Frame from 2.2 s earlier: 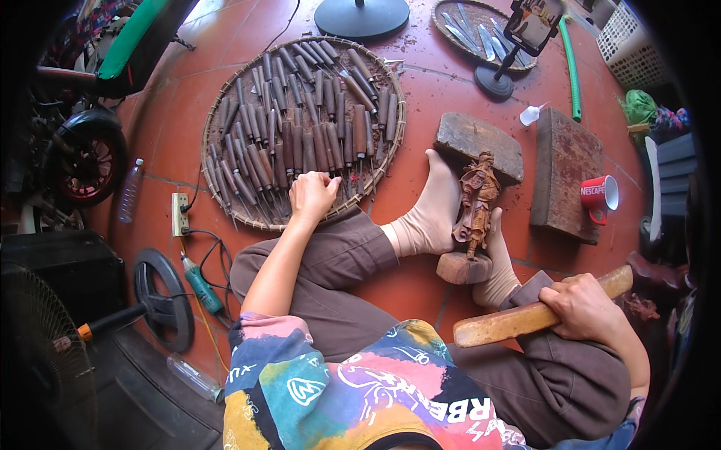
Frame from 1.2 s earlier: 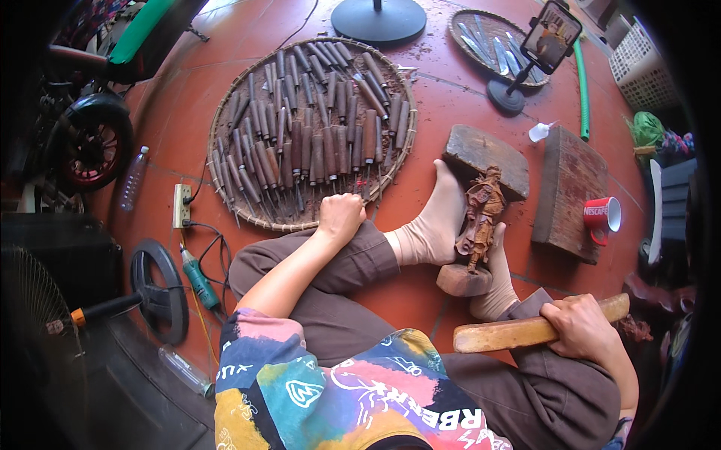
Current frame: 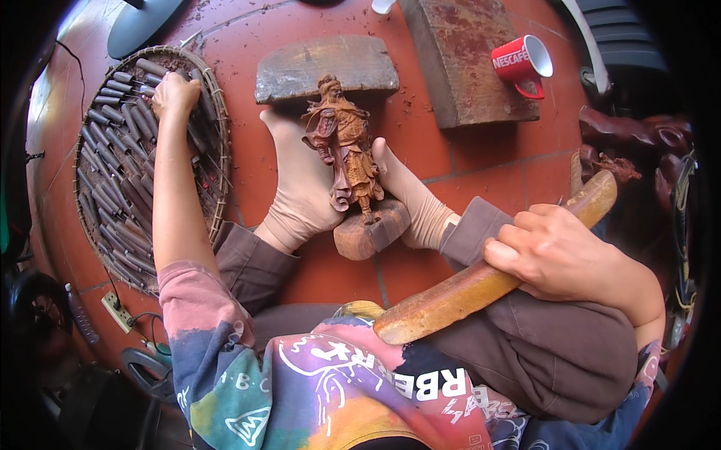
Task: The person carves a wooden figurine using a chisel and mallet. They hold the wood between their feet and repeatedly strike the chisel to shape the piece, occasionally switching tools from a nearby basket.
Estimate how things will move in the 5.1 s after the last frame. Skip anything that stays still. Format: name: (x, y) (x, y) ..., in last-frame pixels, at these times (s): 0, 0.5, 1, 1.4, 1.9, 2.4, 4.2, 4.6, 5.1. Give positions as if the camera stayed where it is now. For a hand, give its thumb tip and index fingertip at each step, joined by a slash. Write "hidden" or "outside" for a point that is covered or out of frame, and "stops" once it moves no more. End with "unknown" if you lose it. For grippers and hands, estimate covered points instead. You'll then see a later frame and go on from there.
long wooden mallet stick: (502, 272) (549, 340) (495, 361) (497, 352) (493, 351) (494, 323) (483, 337) stops
flat chisel with wooden handle: (180, 90) (392, 272) (369, 262) (366, 253) (365, 251) (366, 248) (366, 257) stops
left hand: (192, 80)/(176, 84) (416, 308)/(434, 280) (371, 319)/(366, 299) (371, 306)/(363, 287) (377, 302)/(367, 283) (381, 294)/(371, 277) (379, 303)/(370, 283) (381, 294)/(371, 277) (380, 293)/(368, 274)
right hand: (510, 263)/(513, 258) (559, 338)/(552, 305) (507, 350)/(500, 335) (512, 350)/(496, 323) (512, 354)/(495, 323) (511, 301)/(494, 297) (516, 321)/(502, 303) (515, 328)/(497, 310) (511, 303)/(497, 312)

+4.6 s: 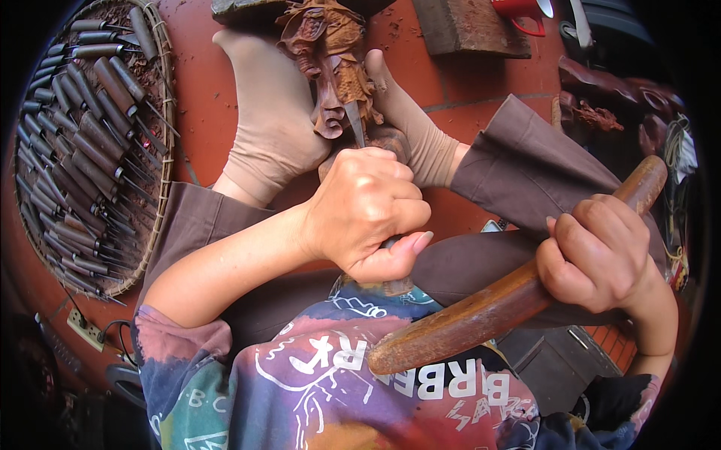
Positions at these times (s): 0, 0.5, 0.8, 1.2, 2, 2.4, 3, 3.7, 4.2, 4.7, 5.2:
long wooden mallet stick: (535, 283) (534, 287) (533, 285) (534, 283) (548, 263) (551, 245) (555, 241) (547, 220) (561, 224) (576, 237) (572, 233)
flat chisel with wooden handle: (373, 197) (373, 194) (375, 199) (372, 195) (378, 191) (377, 187) (388, 183) (380, 180) (357, 180) (381, 196) (377, 186)
left hand: (402, 246)/(385, 225) (405, 245)/(382, 221) (403, 257)/(387, 228) (407, 247)/(382, 226) (422, 216)/(381, 210) (421, 216)/(385, 210) (431, 204)/(400, 203) (416, 213)/(397, 206) (430, 227)/(404, 216) (425, 266)/(407, 234) (423, 255)/(405, 224)
right hand: (563, 269)/(554, 249) (557, 241)/(557, 251) (558, 268)/(551, 248) (557, 267)/(550, 247) (587, 244)/(587, 212) (581, 226)/(582, 209) (583, 207)/(586, 188) (566, 208)/(567, 193) (581, 206)/(578, 190) (568, 197)/(578, 205) (559, 187)/(573, 197)

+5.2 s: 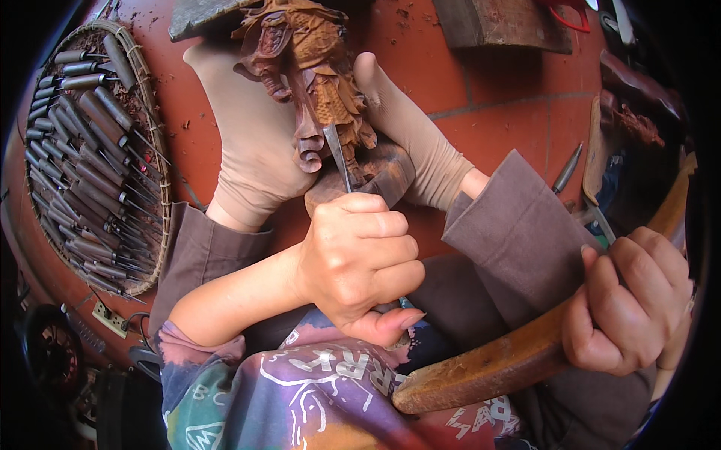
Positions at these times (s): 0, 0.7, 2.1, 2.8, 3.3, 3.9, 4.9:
long wooden mallet stick: (575, 326) (587, 310) (567, 287) (546, 314) (539, 317) (539, 324) (540, 351)
flat chisel with wooden handle: (365, 231) (376, 231) (376, 258) (348, 244) (352, 242) (349, 241) (347, 245)
left hand: (406, 311)/(392, 277) (432, 277)/(413, 259) (434, 341)/(404, 303) (367, 336)/(352, 295) (363, 331)/(352, 295) (363, 321)/(352, 286) (365, 331)/(349, 291)
right hand: (582, 256)/(588, 292) (598, 199)/(615, 239) (577, 236)/(584, 244) (571, 294)/(568, 276) (560, 297)/(556, 279) (562, 303)/(558, 287) (567, 292)/(556, 312)

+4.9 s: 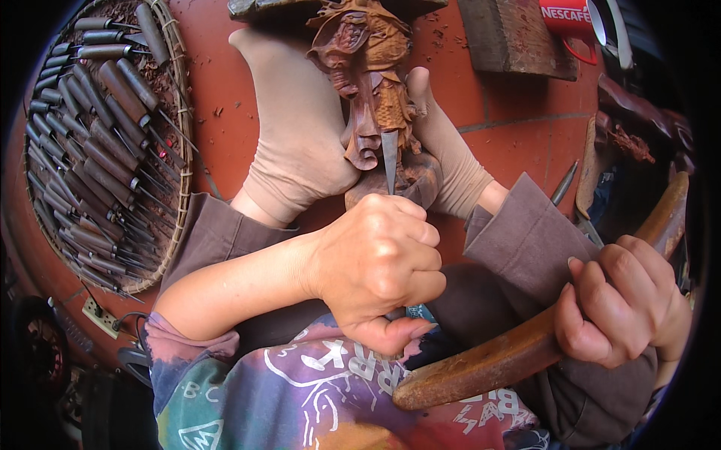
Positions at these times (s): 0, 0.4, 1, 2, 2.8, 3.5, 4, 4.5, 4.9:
long wooden mallet stick: (567, 326) (566, 326) (574, 322) (575, 300) (566, 300) (577, 303) (564, 275) (561, 293) (560, 295)
flat chisel with wooden handle: (393, 242) (395, 239) (395, 237) (402, 234) (409, 239) (403, 238) (401, 225) (398, 241) (394, 236)
left hand: (407, 325)/(396, 286) (407, 319)/(397, 283) (422, 307)/(405, 271) (428, 293)/(406, 261) (432, 310)/(417, 277) (433, 291)/(412, 262) (427, 284)/(417, 259) (418, 311)/(412, 276) (415, 306)/(409, 270)
right hand: (582, 278)/(579, 290) (581, 280)/(579, 289) (594, 261)/(600, 282) (585, 269)/(590, 265) (583, 278)/(586, 264) (592, 274)/(601, 257) (582, 254)/(583, 245) (581, 263)/(585, 252) (581, 271)/(582, 257)

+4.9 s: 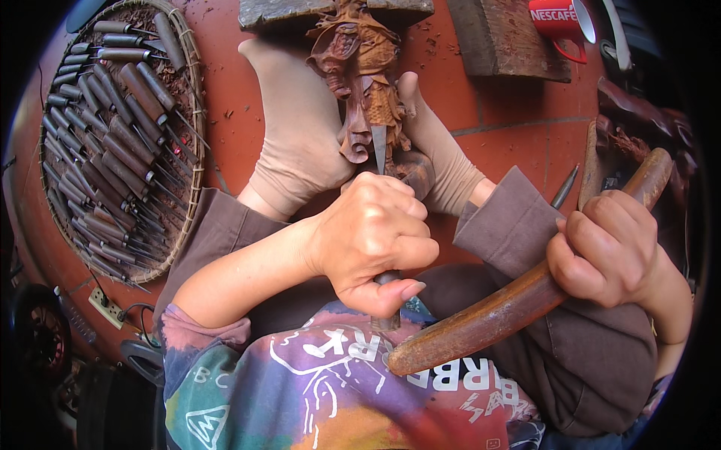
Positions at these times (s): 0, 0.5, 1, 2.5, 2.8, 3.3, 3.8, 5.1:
long wooden mallet stick: (549, 283) (564, 286) (553, 257) (564, 252) (560, 245) (561, 242) (558, 234) (542, 258)
flat chisel with wooden handle: (383, 225) (388, 224) (398, 217) (325, 238) (328, 235) (245, 216) (115, 184) hidden
carved wooden figurine: (368, 92) (368, 92) (368, 92) (374, 109) (375, 105) stops
left hand: (402, 292)/(397, 257) (413, 274)/(394, 245) (427, 269)/(411, 242) (356, 231)/(363, 174) (345, 212)/(373, 168) (279, 192)/(264, 173) (132, 148)/(116, 169) (123, 227)/(123, 237)
right hand: (570, 260)/(567, 243) (587, 248)/(588, 231) (580, 228)/(582, 228) (575, 238)/(573, 227) (574, 233)/(573, 223) (572, 236)/(571, 228) (568, 234)/(567, 225) (560, 255)/(552, 242)

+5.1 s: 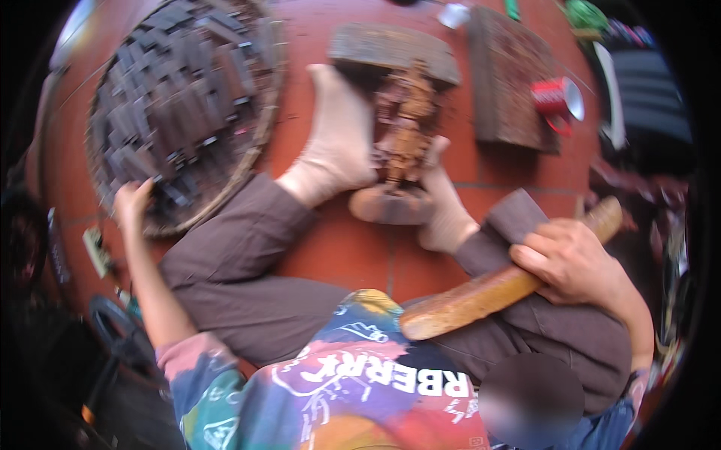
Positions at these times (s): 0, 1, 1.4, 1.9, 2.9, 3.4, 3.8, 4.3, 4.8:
long wooden mallet stick: (518, 279) (558, 278) (556, 275) (561, 277) (577, 256) (589, 264) (614, 277) (608, 269) (612, 302)
wide chisel with dark wooden handle: (140, 193) (468, 233) (458, 223) (470, 212) (480, 199) (467, 216) (477, 192) (479, 202) (477, 252)
left hand: (150, 179)/(144, 188) (504, 285)/(482, 246) (499, 269)/(470, 237) (519, 241)/(472, 221) (510, 210)/(471, 204) (512, 244)/(474, 224) (517, 195)/(477, 198) (503, 202)/(470, 201) (522, 307)/(486, 268)
right hand: (534, 280)/(527, 264) (543, 258)/(551, 254) (541, 264)/(548, 250) (545, 260)/(552, 242) (557, 225)/(566, 228) (559, 240)/(568, 241) (563, 233)/(572, 231) (570, 223)/(578, 219) (580, 256)/(586, 251)

